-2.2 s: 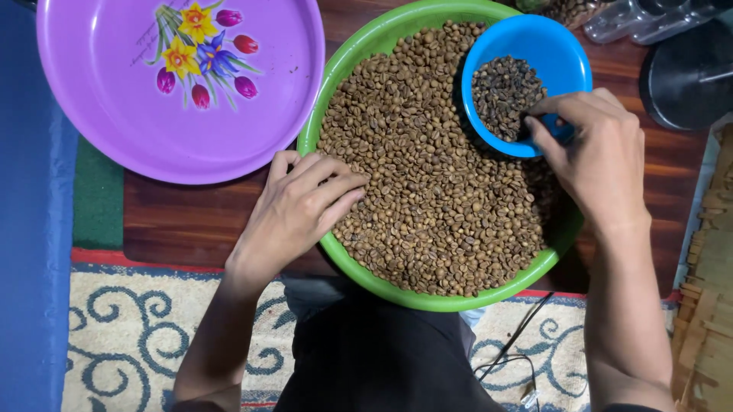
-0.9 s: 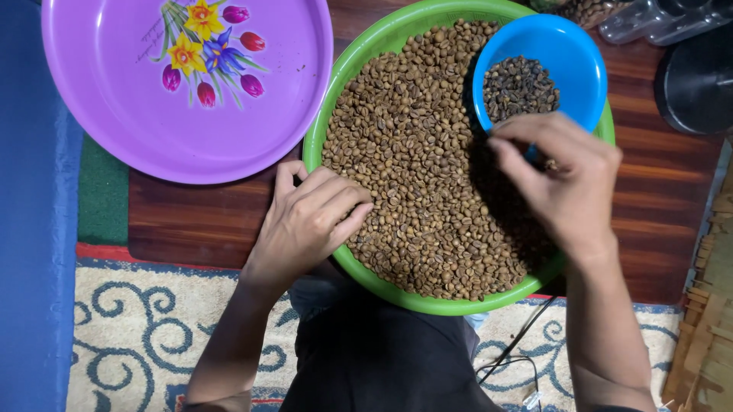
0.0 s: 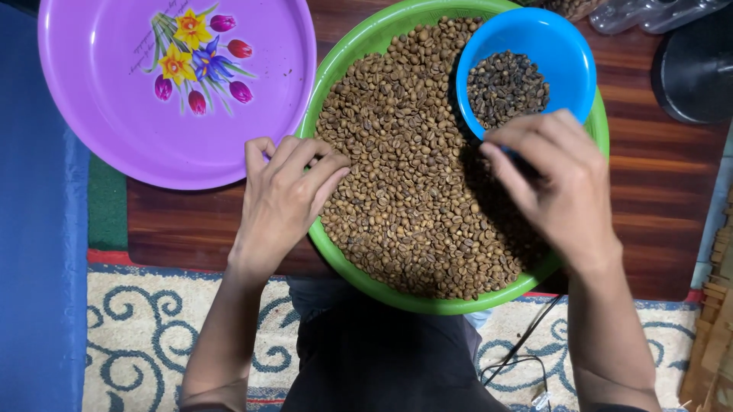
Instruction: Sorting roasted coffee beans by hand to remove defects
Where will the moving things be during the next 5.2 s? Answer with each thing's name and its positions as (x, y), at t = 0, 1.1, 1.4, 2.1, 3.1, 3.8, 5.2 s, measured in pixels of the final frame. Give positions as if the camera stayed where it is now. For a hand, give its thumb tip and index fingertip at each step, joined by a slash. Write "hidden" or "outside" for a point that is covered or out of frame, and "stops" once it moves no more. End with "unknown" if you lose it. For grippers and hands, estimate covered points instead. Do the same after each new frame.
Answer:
coffee bean: hidden hidden (350, 206) (506, 128) hidden hidden hidden
left hand: (346, 170)/(347, 162) (326, 192)/(326, 188) (334, 199)/(331, 191) (487, 144)/(488, 132) (371, 209)/(367, 198) (349, 241)/(340, 246) (410, 213)/(418, 201)
right hand: (482, 152)/(489, 140) (368, 208)/(354, 191) (353, 219)/(354, 201) (508, 132)/(515, 120) (412, 212)/(409, 191) (363, 211)/(367, 191) (425, 226)/(434, 197)

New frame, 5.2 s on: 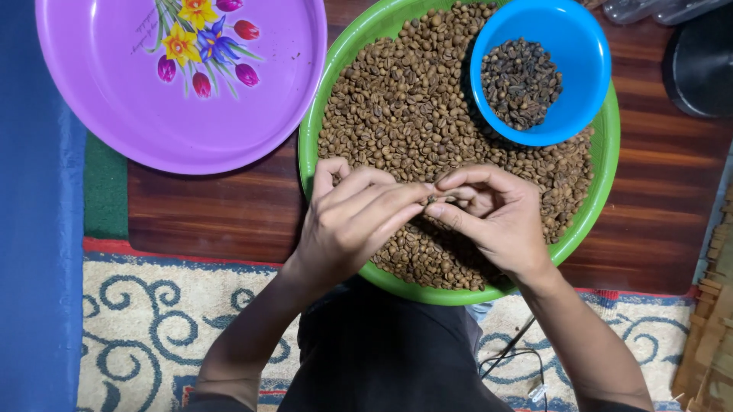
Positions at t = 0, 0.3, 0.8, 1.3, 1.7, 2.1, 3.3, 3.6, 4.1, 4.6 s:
coffee bean: (431, 199) (445, 185) (530, 80) hidden hidden hidden hidden hidden hidden hidden
coffee bean: hidden hidden hidden hidden hidden hidden (407, 227) (430, 222) (506, 151) (534, 89)
left hand: (420, 199)/(429, 187) (426, 203)/(429, 181) (378, 229)/(373, 209) (381, 218)/(378, 218) (387, 204)/(385, 202) (359, 200)/(362, 185) (403, 227)/(404, 223) (422, 226)/(428, 220) (404, 206)/(399, 197) (389, 193)/(389, 177)
right hand: (432, 214)/(442, 184) (447, 195)/(458, 178) (535, 90)/(530, 74) (485, 139)/(491, 120) (404, 224)/(398, 204) (404, 231)/(384, 213) (438, 223)/(442, 209) (434, 226)/(437, 209) (510, 155)/(519, 143) (536, 96)/(543, 82)

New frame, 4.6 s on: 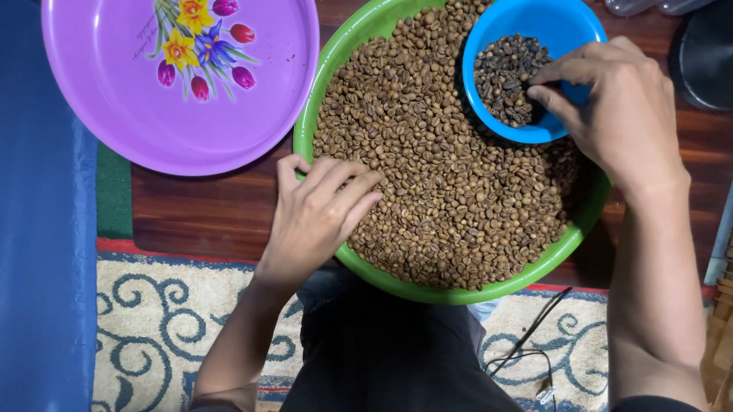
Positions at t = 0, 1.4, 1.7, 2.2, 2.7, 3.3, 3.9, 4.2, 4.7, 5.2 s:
coffee bean: hidden hidden (416, 185) (418, 195) (549, 98) hidden hidden hidden hidden hidden
coffee bean: hidden hidden hidden hidden hidden hidden (474, 150) (512, 131) (521, 104) hidden
left hand: (381, 192)/(381, 177) (406, 180)/(407, 174) (409, 188)/(414, 180) (406, 196)/(414, 192) (415, 182)/(412, 151) (444, 189)/(444, 167) (405, 182)/(410, 149) (431, 175)/(426, 145) (429, 153)/(425, 140) (437, 155)/(434, 143)
right hand: (531, 92)/(539, 78) (429, 175)/(428, 166) (419, 190)/(407, 179) (430, 200)/(420, 190) (551, 105)/(557, 89) (485, 177)/(491, 166) (472, 155)/(477, 143) (512, 140)/(515, 122) (522, 107)/(533, 98) (504, 153)/(512, 146)

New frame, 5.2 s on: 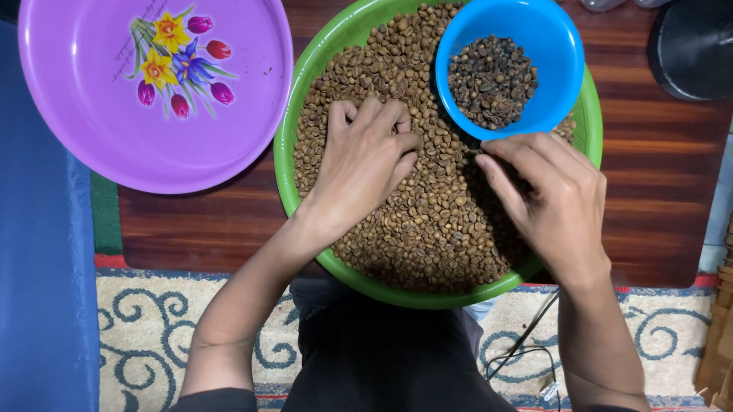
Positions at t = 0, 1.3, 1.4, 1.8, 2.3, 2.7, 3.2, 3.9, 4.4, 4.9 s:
coffee bean: hidden (401, 152) (402, 156) (496, 103) hidden hidden hidden hidden hidden hidden
left hand: (417, 159)/(414, 147) (369, 175)/(368, 155) (373, 174)/(366, 152) (410, 198)/(395, 152) (444, 267)/(449, 220) (365, 218)/(341, 170) (372, 214)/(362, 174) (371, 183)/(368, 152) (374, 171)/(374, 162) (376, 168)/(376, 163)
right hand: (479, 156)/(486, 149) (412, 159)/(421, 163) (409, 161)/(405, 154) (501, 104)/(500, 101) (477, 128)/(481, 120) (387, 193)/(389, 138) (396, 216)/(394, 187) (439, 226)/(432, 194) (417, 177)/(423, 166) (425, 173)/(423, 167)

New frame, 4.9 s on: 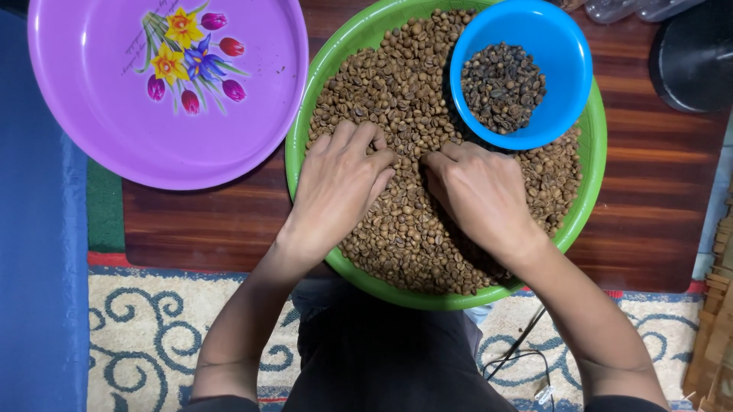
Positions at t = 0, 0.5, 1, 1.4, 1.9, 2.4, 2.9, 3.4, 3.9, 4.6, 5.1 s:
coffee bean: hidden hidden hidden hidden hidden (392, 151) (424, 162) (511, 96) hidden hidden hidden
left hand: (390, 168)/(389, 164) (406, 178)/(413, 166) (422, 182)/(425, 169) (372, 165)/(374, 154) (371, 168)/(378, 158) (368, 170)/(373, 163) (394, 178)/(386, 154) (436, 239)/(421, 201) (376, 161)/(382, 148) (386, 135)/(383, 114) (412, 190)/(408, 153)
right hand: (437, 175)/(434, 169) (435, 186)/(435, 169) (440, 187)/(438, 178) (414, 175)/(413, 163) (405, 166)/(397, 148) (398, 166)/(400, 155) (423, 167)/(426, 159) (517, 102)/(521, 85) (473, 141)/(480, 134) (407, 186)/(405, 166) (456, 205)/(429, 191)

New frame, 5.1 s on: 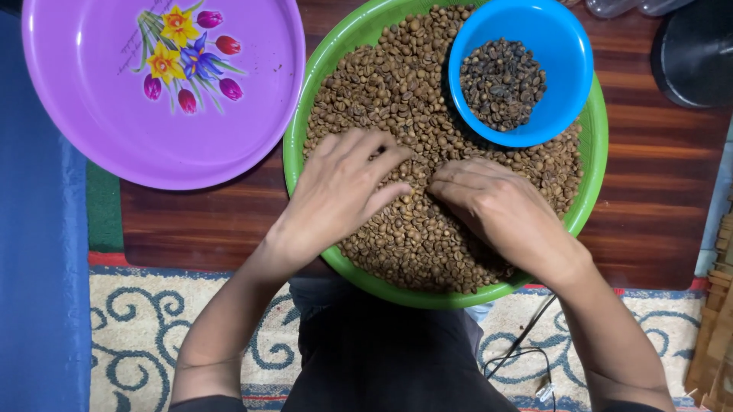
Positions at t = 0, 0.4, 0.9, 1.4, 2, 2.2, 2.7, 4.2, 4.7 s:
coffee bean: hidden hidden hidden (414, 132) (443, 173) (481, 135) (501, 97) hidden hidden
coffee bean: hidden hidden hidden hidden hidden hidden hidden (406, 136) (430, 169)
left hand: (410, 189)/(406, 152) (422, 197)/(405, 172) (403, 137)/(398, 120) (414, 138)/(408, 124) (434, 176)/(439, 166) (409, 162)/(411, 149) (396, 158)/(392, 143) (404, 143)/(404, 131) (425, 177)/(429, 165)
right hand: (455, 204)/(428, 190) (457, 209)/(442, 196) (448, 204)/(444, 183) (454, 199)/(453, 184) (448, 188)/(447, 170) (480, 144)/(484, 131) (507, 105)/(500, 86) (495, 180)/(497, 160) (435, 181)/(436, 166)

